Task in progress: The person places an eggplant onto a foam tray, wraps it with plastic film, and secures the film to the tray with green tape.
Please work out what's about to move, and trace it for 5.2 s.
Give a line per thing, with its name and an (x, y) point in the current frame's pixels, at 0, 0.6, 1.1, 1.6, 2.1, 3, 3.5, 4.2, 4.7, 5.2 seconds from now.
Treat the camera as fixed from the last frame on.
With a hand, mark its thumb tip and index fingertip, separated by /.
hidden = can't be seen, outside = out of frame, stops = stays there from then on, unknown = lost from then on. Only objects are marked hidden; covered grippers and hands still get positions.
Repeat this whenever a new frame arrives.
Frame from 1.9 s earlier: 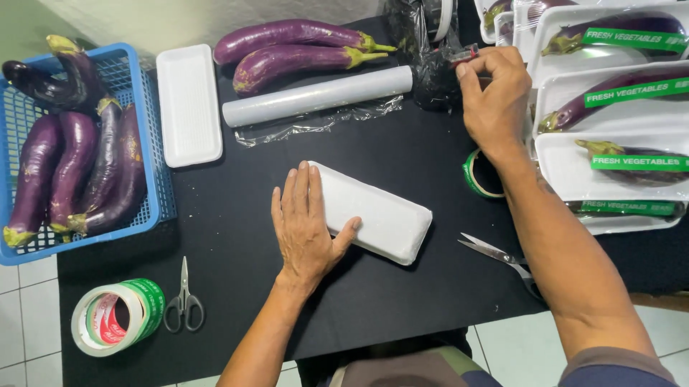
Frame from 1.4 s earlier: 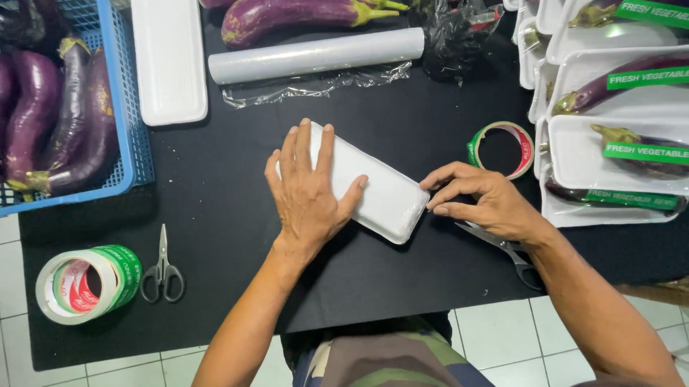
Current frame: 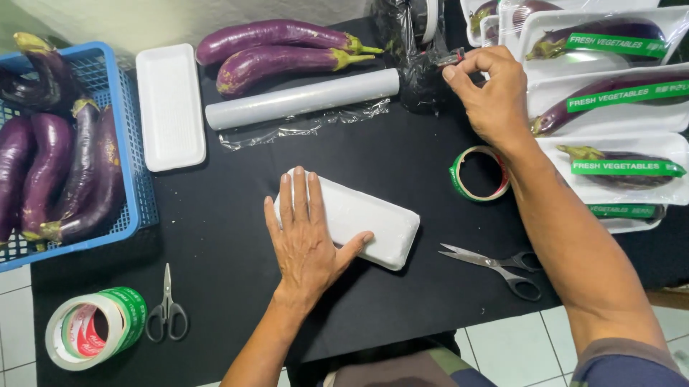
film-wrapped white foam tray with eggplant: (348, 220) (347, 219) (346, 220) (342, 218) (344, 219) (344, 221) (344, 219) (346, 219) (340, 223) (337, 231)
left hand: (374, 231)/(312, 175) (374, 228)/(315, 174) (374, 223)/(319, 172) (374, 223)/(317, 173) (373, 223)/(318, 175) (374, 225)/(319, 174) (372, 224)/(319, 174) (373, 225)/(320, 174) (368, 220)/(361, 190) (383, 239)/(400, 227)
right hand: (449, 69)/(454, 77) (417, 215)/(419, 217) (403, 259)/(399, 255) (400, 261)/(395, 253) (387, 247)/(391, 244) (402, 262)/(396, 254) (398, 239)/(402, 238) (403, 254)/(397, 251) (426, 215)/(418, 227) (423, 228)/(400, 246)

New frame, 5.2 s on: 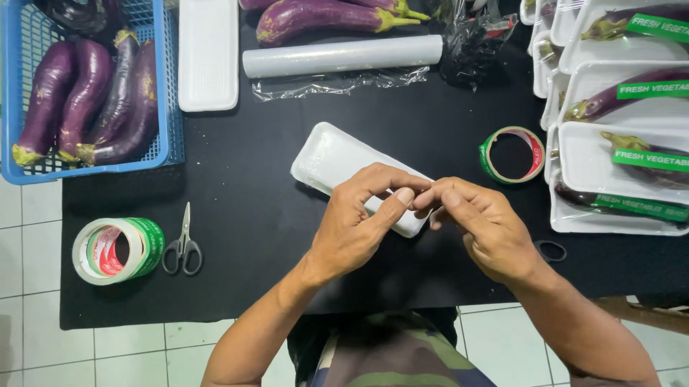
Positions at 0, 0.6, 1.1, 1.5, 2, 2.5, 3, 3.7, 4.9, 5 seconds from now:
film-wrapped white foam tray with eggplant: (362, 176) (362, 176) (371, 178) (369, 177) (370, 171) (372, 161) stops
left hand: (412, 188)/(430, 181) (397, 176)/(405, 171) (386, 168)/(372, 136) (386, 167)/(370, 136) (372, 205)/(357, 136) (381, 186)/(351, 130) (381, 187)/(351, 130) (376, 194)/(351, 127) (381, 189)/(350, 130) (378, 193)/(351, 130)
right hand: (450, 190)/(423, 207) (450, 186)/(412, 204) (417, 237)/(414, 169) (422, 160)/(416, 161) outside/(504, 11) (498, 44)/(502, 57) (500, 35)/(508, 51) (421, 184)/(419, 182) (415, 132)/(437, 90) (447, 86)/(448, 81)

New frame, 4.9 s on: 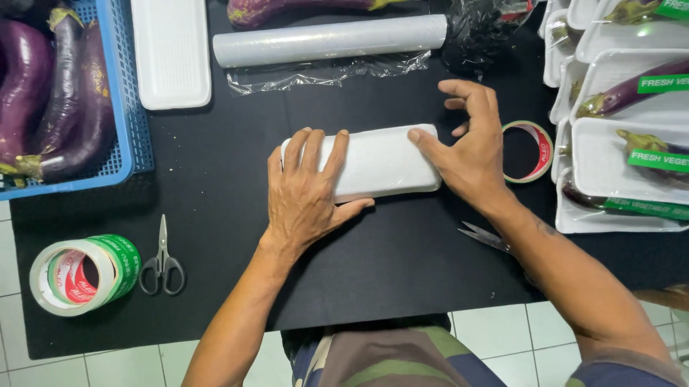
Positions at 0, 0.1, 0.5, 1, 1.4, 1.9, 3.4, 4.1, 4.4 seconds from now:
film-wrapped white foam tray with eggplant: (362, 164) (362, 165) (364, 165) (364, 164) (365, 166) (360, 165) (362, 165) (365, 150) (365, 149)
left hand: (378, 197)/(343, 134) (374, 200)/(344, 134) (375, 199)/(345, 135) (375, 198)/(344, 134) (374, 200)/(344, 136) (370, 198)/(346, 133) (374, 198)/(342, 137) (366, 186)/(315, 131) (364, 186)/(315, 130)
right hand: (415, 133)/(441, 85) (454, 84)/(455, 77) outside (512, 15)/(511, 35) (519, 21)/(521, 36) (380, 182)/(382, 177) (411, 108)/(442, 59) outside (511, 17)/(506, 38)

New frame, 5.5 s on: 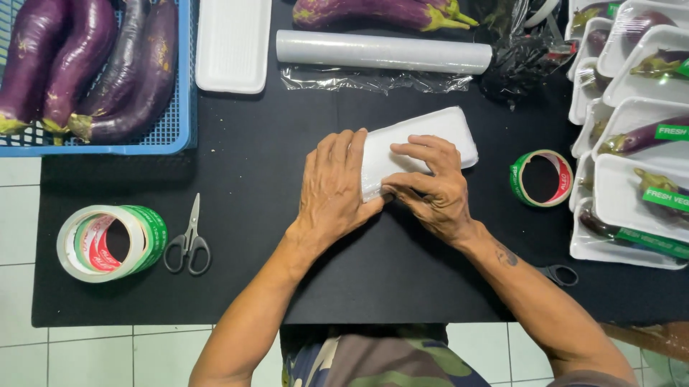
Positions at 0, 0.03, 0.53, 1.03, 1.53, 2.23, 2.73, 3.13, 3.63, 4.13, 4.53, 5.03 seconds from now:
film-wrapped white foam tray with eggplant: (401, 158) (400, 158) (401, 157) (393, 154) (387, 144) (389, 144) (390, 144) (391, 143) (386, 143) stops
left hand: (379, 196)/(364, 130) (379, 196)/(364, 131) (378, 194)/(364, 130) (393, 198)/(346, 136) (388, 207)/(348, 153) (392, 206)/(350, 154) (393, 206)/(351, 154) (393, 206)/(351, 154) (386, 229)/(347, 152) (361, 164)/(354, 127) stops
right hand: (385, 184)/(384, 180) (384, 184)/(384, 179) (384, 179)/(381, 171) (467, 99)/(472, 83) (563, 22)/(562, 38) (563, 59)/(559, 75) (555, 59)/(554, 73) (542, 64)/(539, 70) (430, 193)/(426, 189) (386, 187)/(388, 181) (387, 201)/(388, 195) (390, 165)/(430, 114)

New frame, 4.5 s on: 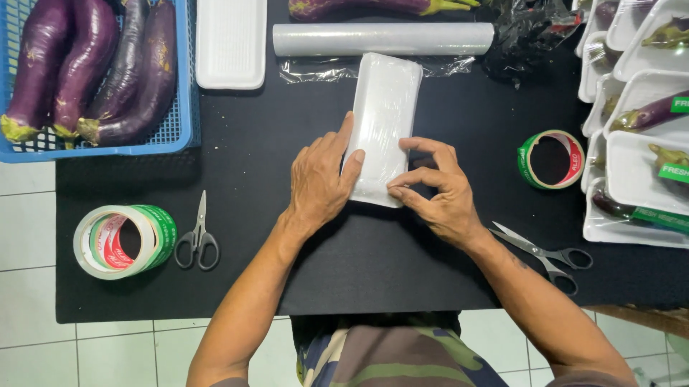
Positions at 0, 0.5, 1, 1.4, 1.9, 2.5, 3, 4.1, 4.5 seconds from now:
film-wrapped white foam tray with eggplant: (382, 130) (381, 129) (363, 148) (366, 146) (366, 149) (368, 146) (365, 144) (342, 157) (355, 154)
green printed tape roll: (551, 160) (551, 160) (551, 160) (551, 160) (551, 160) (551, 160) (551, 160) (559, 160) (489, 164)
left hand: (360, 154)/(351, 119) (361, 157)/(352, 120) (363, 177)/(330, 132) (381, 157)/(366, 111) (382, 160)/(364, 113) (384, 145)/(381, 104) (386, 143)/(383, 104) (359, 195)/(342, 135) (459, 238)/(444, 133)
right hand: (390, 190)/(391, 184) (391, 154)/(430, 99) outside/(565, 31) (565, 29)/(564, 43) (557, 41)/(549, 53) (431, 171)/(431, 169) (375, 202)/(379, 182) (534, 179)/(546, 162) (478, 203)/(481, 194)

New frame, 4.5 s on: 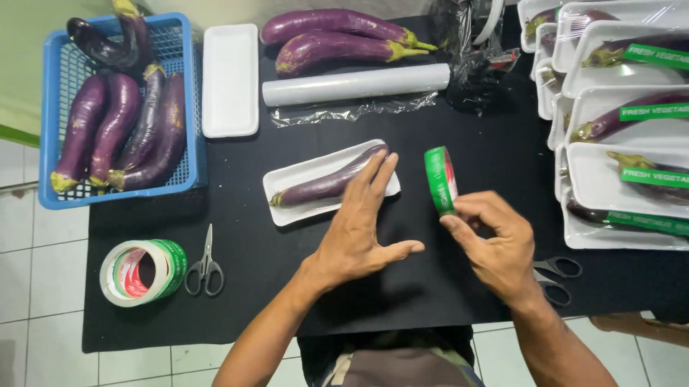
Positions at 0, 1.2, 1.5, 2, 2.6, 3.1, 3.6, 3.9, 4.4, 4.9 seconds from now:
green printed tape roll: (441, 182) (399, 247) (409, 251) (410, 248) (405, 258) (413, 281) (399, 267) (408, 275) stops
large black-handled scissors: (544, 276) (544, 276) (544, 276) (544, 276) (544, 276) (544, 276) (544, 276) (544, 276) (516, 273) (485, 272)
left hand: (424, 249)/(396, 159) (413, 277)/(404, 208) (420, 289)/(416, 210) (424, 276)/(416, 209) (421, 283)/(408, 227) (415, 297)/(447, 235) (424, 280)/(419, 198) (428, 289)/(420, 198) (433, 297)/(433, 198) (434, 300)/(439, 201)
right hand: (442, 217)/(445, 209) (438, 243)/(443, 244) (435, 233)/(442, 233) (459, 232)/(462, 236) (470, 251)/(483, 253) (431, 186)/(425, 160) (406, 299)/(396, 301) (447, 293)/(436, 284) (545, 308)/(540, 268) (509, 316)/(478, 262)

